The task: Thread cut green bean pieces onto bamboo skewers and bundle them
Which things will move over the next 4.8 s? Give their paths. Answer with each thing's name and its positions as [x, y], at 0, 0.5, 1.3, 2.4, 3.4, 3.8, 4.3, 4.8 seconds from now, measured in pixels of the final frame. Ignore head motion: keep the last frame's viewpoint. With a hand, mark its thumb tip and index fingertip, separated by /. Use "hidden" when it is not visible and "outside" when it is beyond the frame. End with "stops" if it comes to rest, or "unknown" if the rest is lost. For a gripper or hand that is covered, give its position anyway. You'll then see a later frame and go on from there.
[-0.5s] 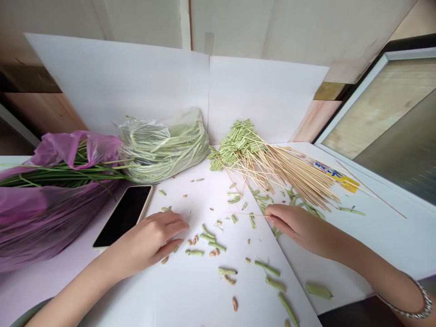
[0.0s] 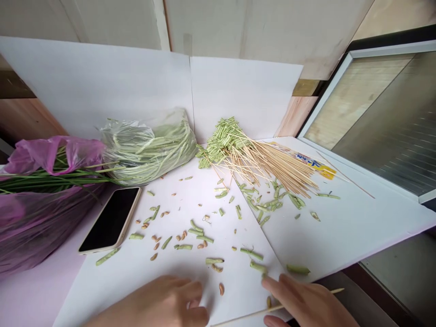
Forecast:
bamboo skewer: [239, 236] [259, 280] [282, 239] [282, 229] [293, 222] [293, 222] [304, 182] [273, 169]
thick cut green bean piece: [298, 270] [297, 264] [297, 252] hidden [309, 237] stops
cut green bean piece: [251, 253] [249, 251] [283, 224] [283, 224] hidden hidden hidden hidden
cut green bean piece: [258, 267] [253, 258] hidden hidden hidden hidden hidden hidden
small cluster of cut green bean pieces: [200, 232] [200, 232] [203, 237] [237, 210] [265, 209] [260, 216] [273, 213] [265, 214]

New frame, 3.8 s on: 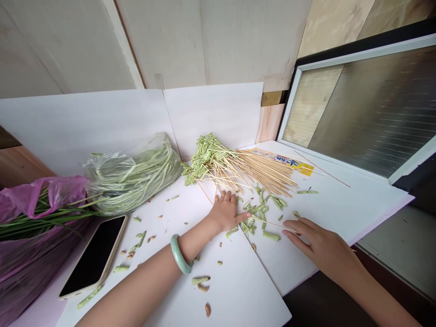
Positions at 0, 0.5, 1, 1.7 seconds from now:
bamboo skewer: [275, 224] [280, 184] [254, 175] [269, 183]
small cluster of cut green bean pieces: [248, 223] [255, 219] [247, 222] [253, 221]
left hand: [253, 213]/[238, 197] [265, 227]/[266, 215] [236, 232]/[240, 226] [244, 217]/[252, 215]
right hand: [288, 231]/[283, 225] [279, 196]/[281, 200] [252, 182]/[253, 182] [266, 195]/[266, 195]

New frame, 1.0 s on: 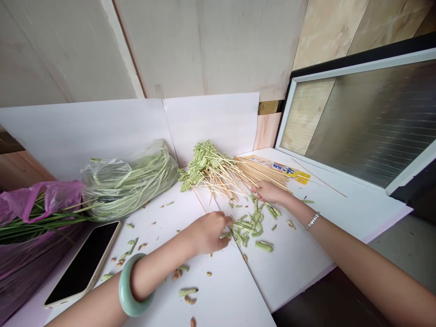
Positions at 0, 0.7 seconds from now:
bamboo skewer: [249, 183] [263, 192]
left hand: [227, 242]/[232, 235] [237, 227]/[245, 225]
right hand: [247, 190]/[248, 190] [259, 203]/[260, 204]

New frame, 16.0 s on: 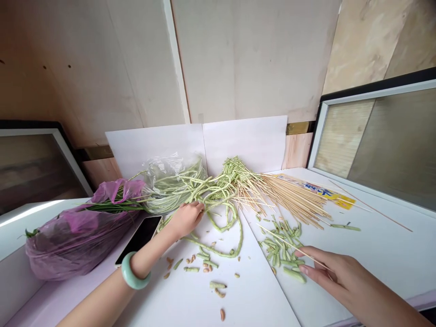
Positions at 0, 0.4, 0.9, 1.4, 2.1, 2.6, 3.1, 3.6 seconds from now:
bamboo skewer: [294, 248] [279, 221] [243, 220] [258, 224] [259, 218] [274, 208] stops
long green bean with brown spot: [203, 202] [219, 213] [233, 234] [233, 234] [233, 228] [246, 218] [248, 215] [251, 213]
left hand: [202, 211]/[205, 214] [199, 229]/[199, 237] [197, 242]/[198, 250] [198, 229]/[198, 241] [200, 226]/[200, 237] [197, 235]/[204, 227] [194, 230]/[200, 223] [197, 229]/[196, 217]
right hand: [300, 260]/[295, 257] [270, 230]/[266, 221] [242, 235]/[235, 227] [246, 232]/[247, 241] [245, 226]/[248, 232] [261, 214]/[278, 232] [262, 209]/[281, 234] [264, 211]/[283, 234]

